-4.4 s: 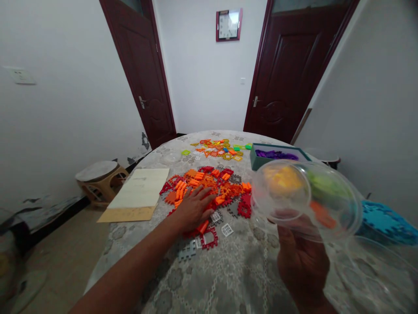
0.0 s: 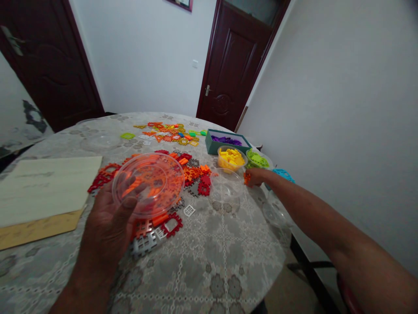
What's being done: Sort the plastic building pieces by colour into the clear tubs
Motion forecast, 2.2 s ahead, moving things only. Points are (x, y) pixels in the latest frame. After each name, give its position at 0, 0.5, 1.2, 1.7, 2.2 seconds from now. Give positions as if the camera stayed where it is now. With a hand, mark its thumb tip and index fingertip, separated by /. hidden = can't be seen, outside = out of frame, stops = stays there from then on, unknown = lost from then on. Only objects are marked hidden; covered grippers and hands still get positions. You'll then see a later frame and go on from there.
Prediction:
clear round plastic tub: (149, 185) (149, 186) (112, 181) (111, 182) (171, 194)
small bunch of orange building pieces: (247, 178) (245, 173) (246, 168) hidden hidden
left hand: (138, 193)/(129, 174) (139, 193)/(129, 173) (84, 192)/(93, 180) (81, 192)/(93, 181) (143, 201)/(152, 183)
right hand: (250, 188)/(248, 184) (244, 180)/(245, 180) (246, 173)/(247, 172) (195, 159)/(192, 155) (203, 213)/(200, 213)

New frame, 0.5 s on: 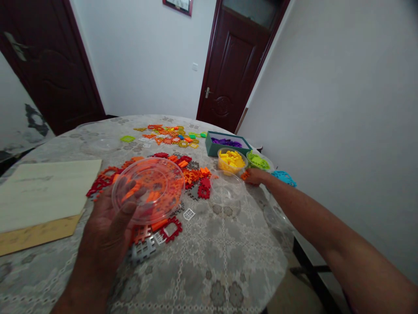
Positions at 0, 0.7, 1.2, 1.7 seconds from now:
clear round plastic tub: (148, 190) (110, 186) (109, 187) (170, 198)
left hand: (137, 198)/(128, 177) (81, 198)/(91, 184) (78, 198)/(91, 186) (142, 207)/(151, 187)
right hand: (245, 183)/(246, 182) (247, 175)/(247, 175) (195, 162)/(191, 158) (203, 218)/(199, 218)

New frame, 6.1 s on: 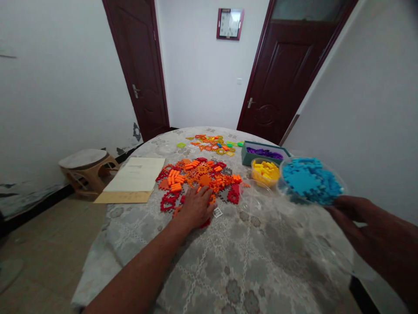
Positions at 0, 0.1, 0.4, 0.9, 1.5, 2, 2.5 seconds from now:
clear tub for blue pieces: (311, 183) (269, 184) (210, 187) (191, 176) (225, 156) (249, 169) (255, 171)
left hand: (215, 204)/(215, 193) (219, 212)/(221, 202) (189, 190)/(193, 186) (163, 179)/(172, 174) (187, 187)/(187, 177) (202, 181)/(201, 173) (193, 168)/(186, 166)
right hand: (323, 213)/(330, 205) (286, 208)/(290, 203) (222, 197)/(224, 198) (205, 180)/(205, 183) (234, 172)/(234, 176) (255, 189)/(252, 186) (261, 191)/(258, 188)

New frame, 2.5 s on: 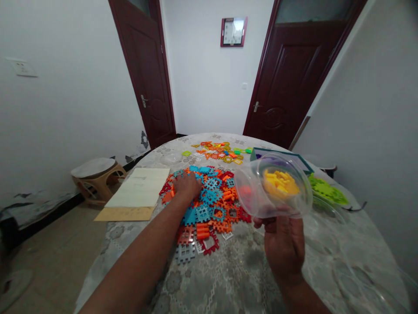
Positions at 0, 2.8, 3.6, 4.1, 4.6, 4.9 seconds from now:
clear tub for blue pieces: (273, 188) (401, 244) (377, 237) (394, 243) stops
left hand: (199, 179)/(192, 177) (212, 212)/(209, 198) (211, 211)/(211, 203) (210, 209)/(210, 205) (206, 204)/(205, 201) (203, 203)/(204, 201)
right hand: (283, 215)/(277, 210) outside outside/(407, 247) (295, 196)/(292, 191) (288, 191)/(288, 191) (288, 187)/(287, 187)

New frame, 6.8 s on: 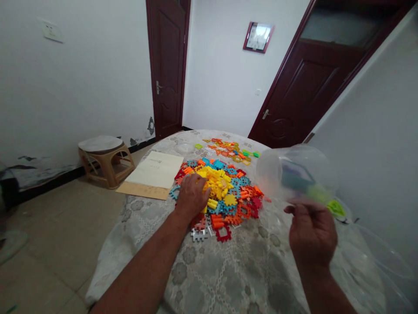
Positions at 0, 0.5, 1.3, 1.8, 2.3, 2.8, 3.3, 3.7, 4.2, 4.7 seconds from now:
clear tub for yellow pieces: (295, 177) (304, 195) (318, 202) (326, 198) (375, 185) (292, 178) (283, 185) stops
clear tub for green pieces: (332, 206) (332, 206) (332, 206) (332, 206) (332, 206) (332, 206) (332, 206) (332, 206) (325, 199) (322, 198)
left hand: (208, 189)/(207, 182) (217, 191)/(217, 180) (215, 189)/(214, 184) (232, 193)/(230, 186) (232, 196)/(229, 188) (227, 196)/(226, 190) (225, 197)/(224, 191) stops
right hand: (296, 204)/(298, 205) (303, 225)/(304, 221) (314, 230)/(311, 225) (320, 227)/(321, 225) (370, 212)/(368, 212) (296, 189)/(295, 191) (289, 192)/(285, 193) (297, 193)/(291, 186) (347, 214)/(339, 208) (333, 212)/(333, 211)

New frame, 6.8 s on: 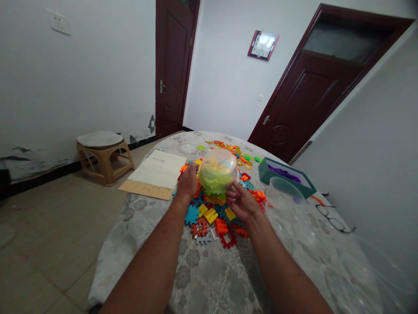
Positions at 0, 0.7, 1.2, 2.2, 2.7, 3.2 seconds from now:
clear tub for green pieces: (218, 173) (349, 170) (334, 213) hidden hidden hidden
left hand: (193, 162)/(202, 168) (216, 184)/(212, 178) (214, 183)/(210, 178) (213, 184)/(210, 179) (213, 185)/(211, 178) (215, 186)/(215, 180)
right hand: (232, 181)/(234, 184) (365, 189)/(366, 191) (346, 216)/(345, 216) unknown

